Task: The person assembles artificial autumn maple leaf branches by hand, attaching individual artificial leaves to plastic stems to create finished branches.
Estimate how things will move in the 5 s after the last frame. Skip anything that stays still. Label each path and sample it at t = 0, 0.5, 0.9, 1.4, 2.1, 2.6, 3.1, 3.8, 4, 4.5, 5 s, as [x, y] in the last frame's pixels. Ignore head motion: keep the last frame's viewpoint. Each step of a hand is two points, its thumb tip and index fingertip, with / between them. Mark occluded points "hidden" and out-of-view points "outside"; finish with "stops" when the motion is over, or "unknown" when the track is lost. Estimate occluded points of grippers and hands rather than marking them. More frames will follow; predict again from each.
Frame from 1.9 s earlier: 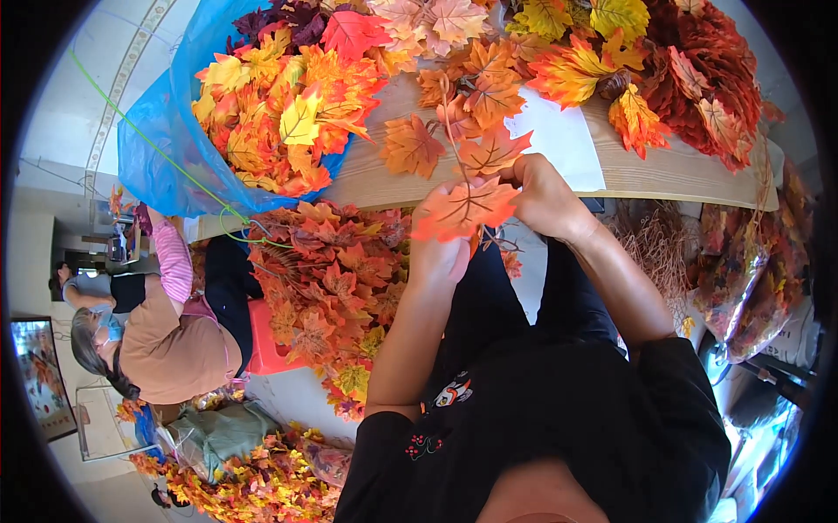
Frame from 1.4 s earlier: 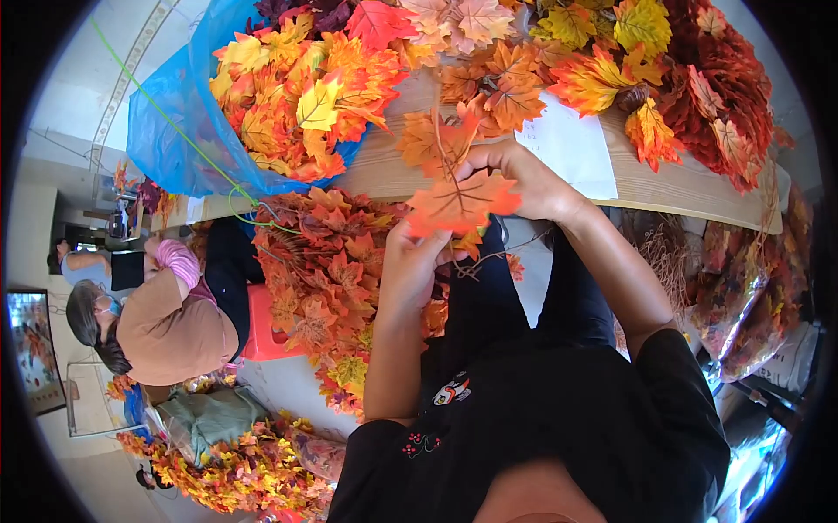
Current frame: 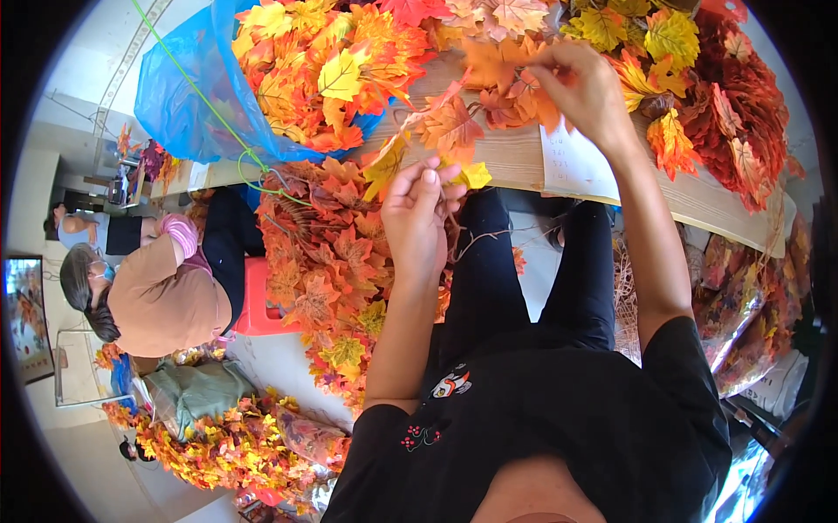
plastic branch with maple leaves: [419, 177] [474, 145] [474, 147] [490, 151] [523, 188] [544, 264] [552, 295] [512, 239] [531, 229] [491, 229] [526, 237]
orange maple leaf: [504, 63] [527, 208] [523, 213] [528, 218] [563, 252] hidden hidden hidden hidden hidden hidden
left hand: [430, 173]/[436, 162] [484, 160]/[485, 152] [487, 163]/[488, 155] [498, 168]/[495, 163] [528, 212]/[532, 193] [544, 320]/[545, 321] [573, 340]/[577, 339] [517, 212]/[523, 215] [522, 228]/[528, 227] [490, 228]/[503, 222] [527, 238]/[535, 239]
right hand: [541, 73]/[539, 63] [515, 181]/[514, 172] [512, 182]/[511, 175] [514, 183]/[516, 179] [553, 206]/[554, 205] [576, 283]/[583, 284] [573, 290]/[576, 287] [692, 118]/[691, 113] [681, 103]/[682, 98] [668, 23]/[669, 20] [742, 136]/[745, 130]

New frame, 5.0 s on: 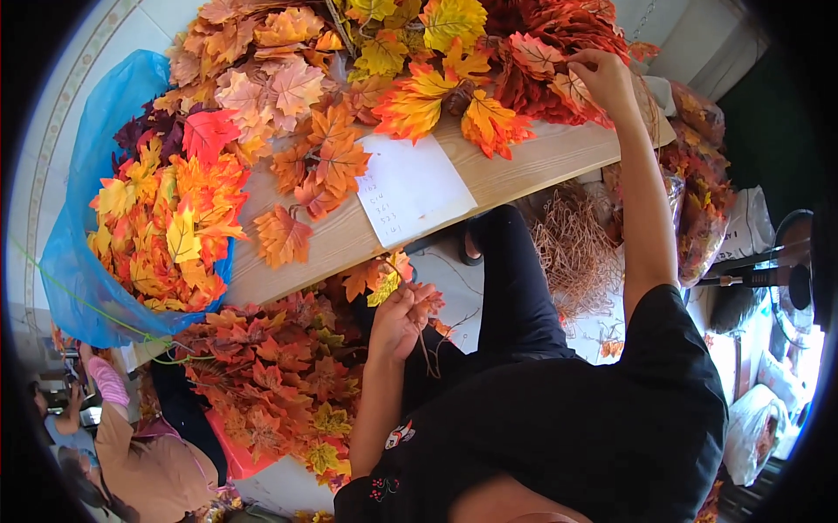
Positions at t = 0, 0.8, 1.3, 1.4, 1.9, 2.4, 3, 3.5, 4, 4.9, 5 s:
coral red maple leaf: [576, 89] [465, 274] [431, 335] [430, 336] [434, 341] [432, 321] [423, 298] hidden hidden [409, 300] [406, 302]
yellow maple leaf with orange tips: [494, 124] [494, 124] [494, 124] [494, 124] [494, 124] [494, 124] [522, 162] [471, 319] [472, 319] [449, 295] [451, 286]
left hand: [408, 291]/[415, 288] [403, 299]/[412, 295] [411, 298]/[418, 296] [413, 298]/[420, 295] [427, 301]/[430, 298] [416, 308]/[423, 310] [403, 292]/[414, 281] [411, 295]/[420, 292] [414, 300]/[421, 298] [409, 316]/[420, 318] [410, 315]/[421, 318]
right hand: [570, 65]/[572, 58] [503, 232]/[499, 224] [435, 305]/[435, 303] [436, 306]/[433, 302] [436, 303]/[438, 304] [443, 184]/[446, 175] [480, 134]/[486, 133] [442, 307]/[437, 303] [436, 309]/[433, 302] [408, 270]/[412, 267] [381, 225]/[385, 220]

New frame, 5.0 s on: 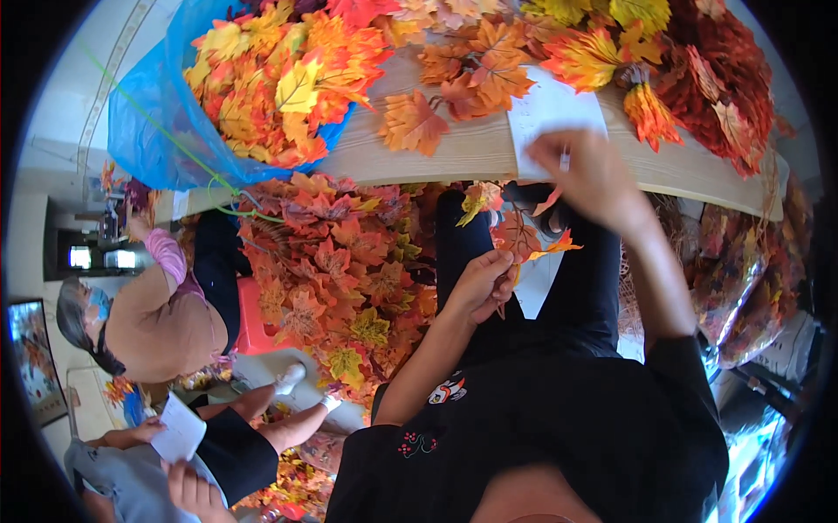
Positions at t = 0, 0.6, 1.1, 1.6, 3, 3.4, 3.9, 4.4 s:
plastic branch with maple leaves: [513, 235] [525, 235] [519, 238] [535, 232] [525, 224] [530, 227] [536, 227] [538, 219]
yellow maple leaf with orange tips: [557, 245] [574, 255] [549, 256] [565, 242] [557, 232] [554, 230] [568, 230] [573, 225]
pale peach maple leaf: hidden hidden [446, 40] [549, 292] [540, 280] [544, 280] stops
left hand: [513, 253]/[522, 260] [530, 260]/[538, 267] [514, 265]/[522, 263] [538, 254]/[541, 258] [529, 248]/[529, 249] [526, 246]/[526, 246] [537, 243]/[538, 243] [545, 235]/[546, 240]
right hand: [540, 149]/[541, 147] outside [513, 23]/[517, 24] [568, 275]/[570, 272] [544, 266]/[546, 261] [545, 262]/[545, 258] [558, 259]/[559, 252] [558, 257]/[553, 252]

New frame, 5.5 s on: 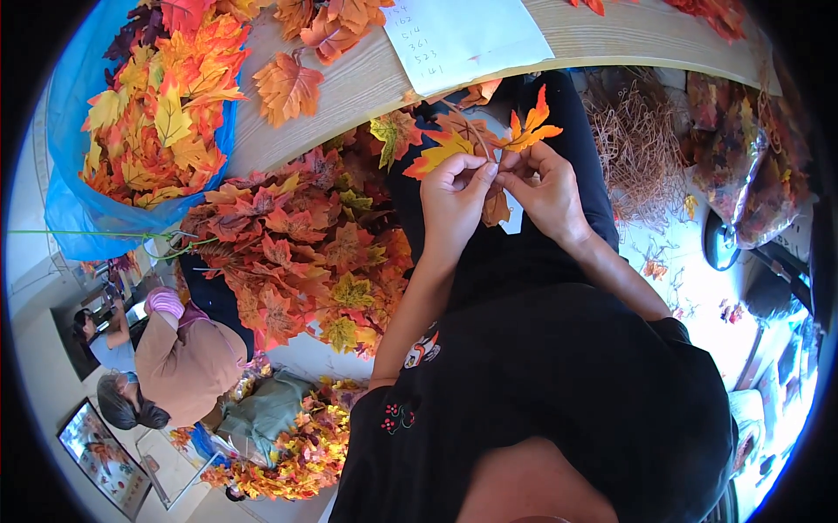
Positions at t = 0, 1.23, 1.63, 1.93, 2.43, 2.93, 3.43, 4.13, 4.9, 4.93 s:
plastic branch with maple leaves: [474, 137] [494, 148] [495, 146] [490, 153] [493, 161] [472, 134] [467, 153] stops
coral red maple leaf: outside outside outside outside [595, 69] [476, 200] [477, 208] [490, 198] hidden hidden
left hand: [492, 165]/[491, 164] [474, 175]/[490, 169] [461, 171]/[468, 164] [453, 171]/[462, 171] [431, 161]/[441, 160] [443, 151]/[453, 149] [443, 153]/[453, 153] [465, 156]/[470, 146] [455, 162]/[464, 163] [456, 160]/[465, 161]
right hand: [501, 177]/[507, 166] [502, 143]/[503, 138] unknown

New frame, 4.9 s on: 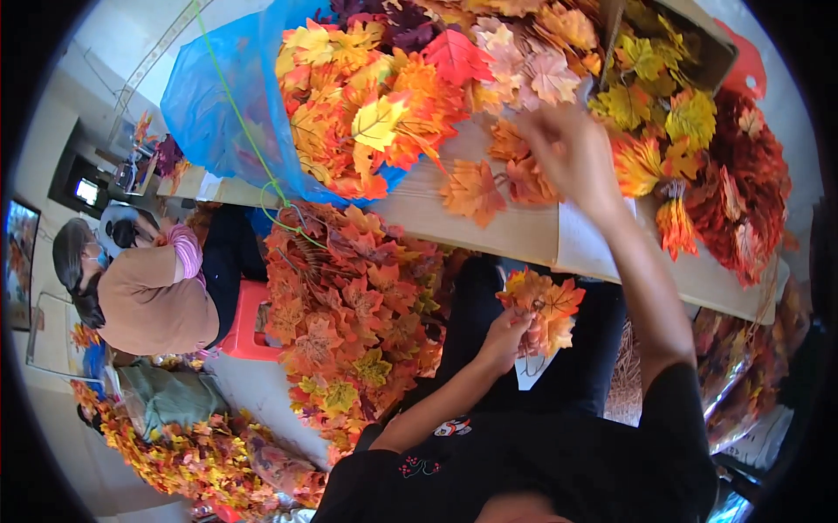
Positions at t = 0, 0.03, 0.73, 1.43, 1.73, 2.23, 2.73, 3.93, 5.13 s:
plastic branch with maple leaves: [540, 311] [539, 310] [530, 299] [530, 308] [525, 305] [552, 299] [548, 302] [549, 295] [547, 302]
bright red maple leaf: [457, 58] [457, 58] [457, 58] [471, 53] [500, 123] [537, 254] [552, 354] [557, 344] [558, 324]
dark purple maple leaf: [410, 29] [410, 29] [410, 29] [419, 36] [452, 104] [505, 245] [533, 358] [533, 353] hidden
right hand: [531, 140]/[536, 141] [514, 87]/[521, 92] [446, 25]/[451, 21] [451, 9]/[457, 9] outside [563, 341]/[566, 343] [551, 332]/[550, 327] [555, 318]/[553, 316] [623, 76]/[627, 74]

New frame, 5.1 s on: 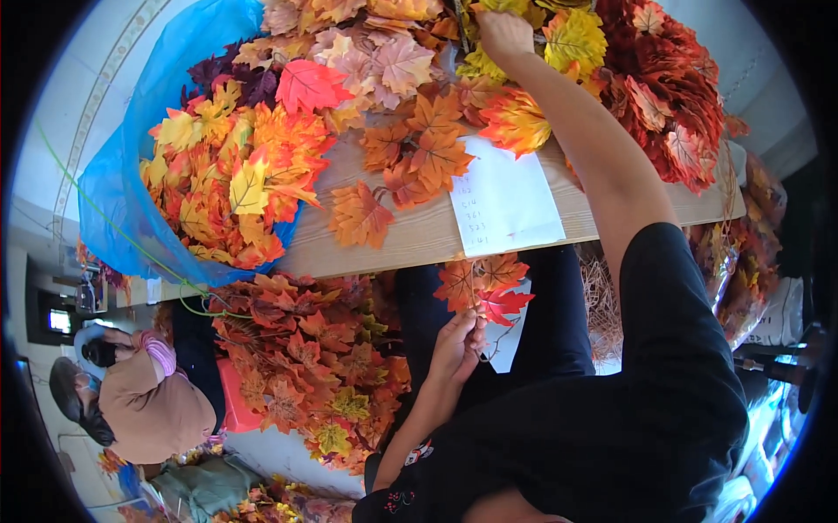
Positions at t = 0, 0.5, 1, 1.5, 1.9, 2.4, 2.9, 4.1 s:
bright red maple leaf: [504, 305] [490, 299] [485, 301] [484, 301] [493, 301] hidden hidden hidden
yellow-green maple leaf: [484, 59] [563, 184] [490, 337] [486, 340] [511, 352] [505, 358] [494, 371] [501, 366]
yellow-green maple leaf: hidden [521, 121] [529, 320] [523, 326] [532, 324] [543, 321] [522, 362] [526, 350]
left hand: [470, 311]/[481, 308] [467, 308]/[477, 304] [480, 312]/[483, 305] [474, 313]/[476, 306] [490, 324]/[489, 315] [495, 326]/[501, 328] [502, 337]/[507, 330] [497, 316]/[506, 307]
right hand: [483, 28]/[487, 24] [568, 138]/[553, 114] [513, 323]/[508, 313] [507, 325]/[501, 319] [502, 326]/[495, 317] [527, 313]/[522, 313] [508, 321]/[504, 323] [510, 332]/[511, 320]

